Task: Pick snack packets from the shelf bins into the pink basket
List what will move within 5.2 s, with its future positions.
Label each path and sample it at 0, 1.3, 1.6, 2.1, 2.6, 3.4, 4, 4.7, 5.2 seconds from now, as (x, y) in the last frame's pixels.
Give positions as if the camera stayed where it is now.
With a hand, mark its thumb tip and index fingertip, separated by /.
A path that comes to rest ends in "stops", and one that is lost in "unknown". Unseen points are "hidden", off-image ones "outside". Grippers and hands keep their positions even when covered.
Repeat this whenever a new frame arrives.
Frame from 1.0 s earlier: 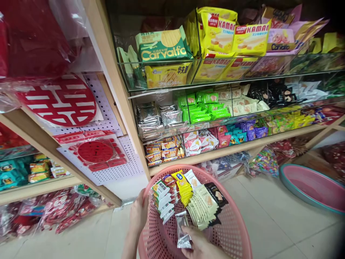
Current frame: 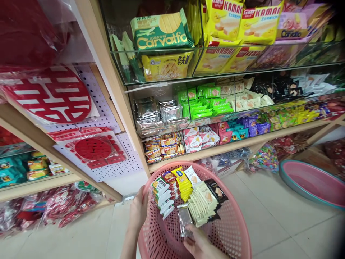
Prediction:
silver foil snack packets: (185, 220) (185, 214) (185, 214) (185, 214) (180, 212) (180, 212) (180, 213) (185, 216) (182, 213)
right hand: (187, 225)/(189, 227) (189, 229)/(188, 227) (190, 229)/(188, 225) (189, 237)/(186, 226) (183, 219)/(178, 198) (185, 217)/(179, 193) (186, 218)/(179, 193) (206, 245)/(193, 234) (186, 214)/(184, 206)

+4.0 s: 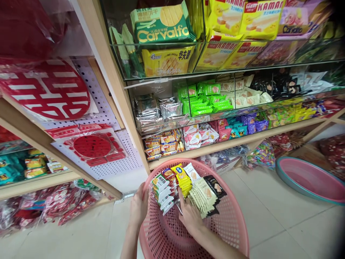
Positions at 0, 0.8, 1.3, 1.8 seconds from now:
right hand: (185, 213)/(178, 190) (205, 239)/(193, 228) (186, 210)/(184, 202) (183, 213)/(180, 201)

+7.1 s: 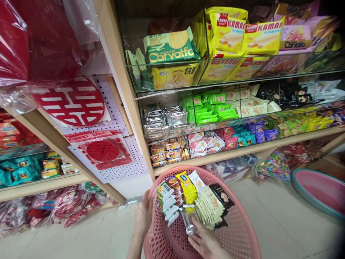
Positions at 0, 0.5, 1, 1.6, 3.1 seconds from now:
right hand: (192, 216)/(193, 221) (197, 224)/(199, 230) (192, 238)/(190, 236) unknown

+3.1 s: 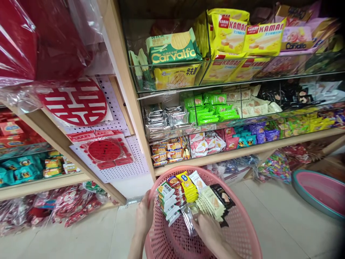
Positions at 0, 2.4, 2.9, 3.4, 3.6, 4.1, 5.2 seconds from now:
pink perforated basket: (202, 225) hidden hidden (191, 197) (196, 205) (200, 222) (195, 207)
silver foil snack packets: hidden (154, 113) (154, 113) (156, 112) (171, 118) (194, 213) hidden
right hand: (193, 219)/(195, 223) (154, 111)/(150, 107) (149, 113)/(151, 106) (158, 109)/(155, 111) (171, 124)/(166, 121) (195, 212)/(193, 198) (184, 182)/(179, 174)

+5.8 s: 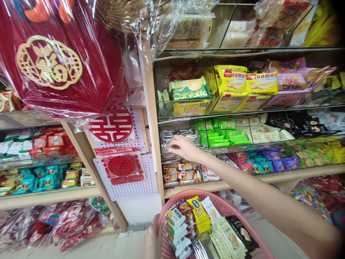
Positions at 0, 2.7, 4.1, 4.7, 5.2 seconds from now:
pink perforated basket: (211, 237) (211, 235) hidden (208, 231) (208, 233)
silver foil snack packets: (171, 146) (202, 241) hidden hidden hidden
right hand: (169, 150)/(170, 150) (208, 223)/(202, 211) (170, 149)/(169, 143) stops

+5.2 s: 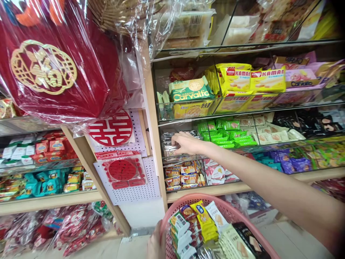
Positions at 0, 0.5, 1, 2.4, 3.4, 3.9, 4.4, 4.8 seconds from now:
pink perforated basket: (215, 241) (220, 256) outside outside stops
silver foil snack packets: (172, 145) (199, 167) outside outside outside outside outside (218, 258)
right hand: (175, 153)/(174, 147) (206, 175)/(207, 168) (224, 253)/(226, 250) (228, 255)/(224, 243) outside/(220, 252) outside/(219, 250) unknown

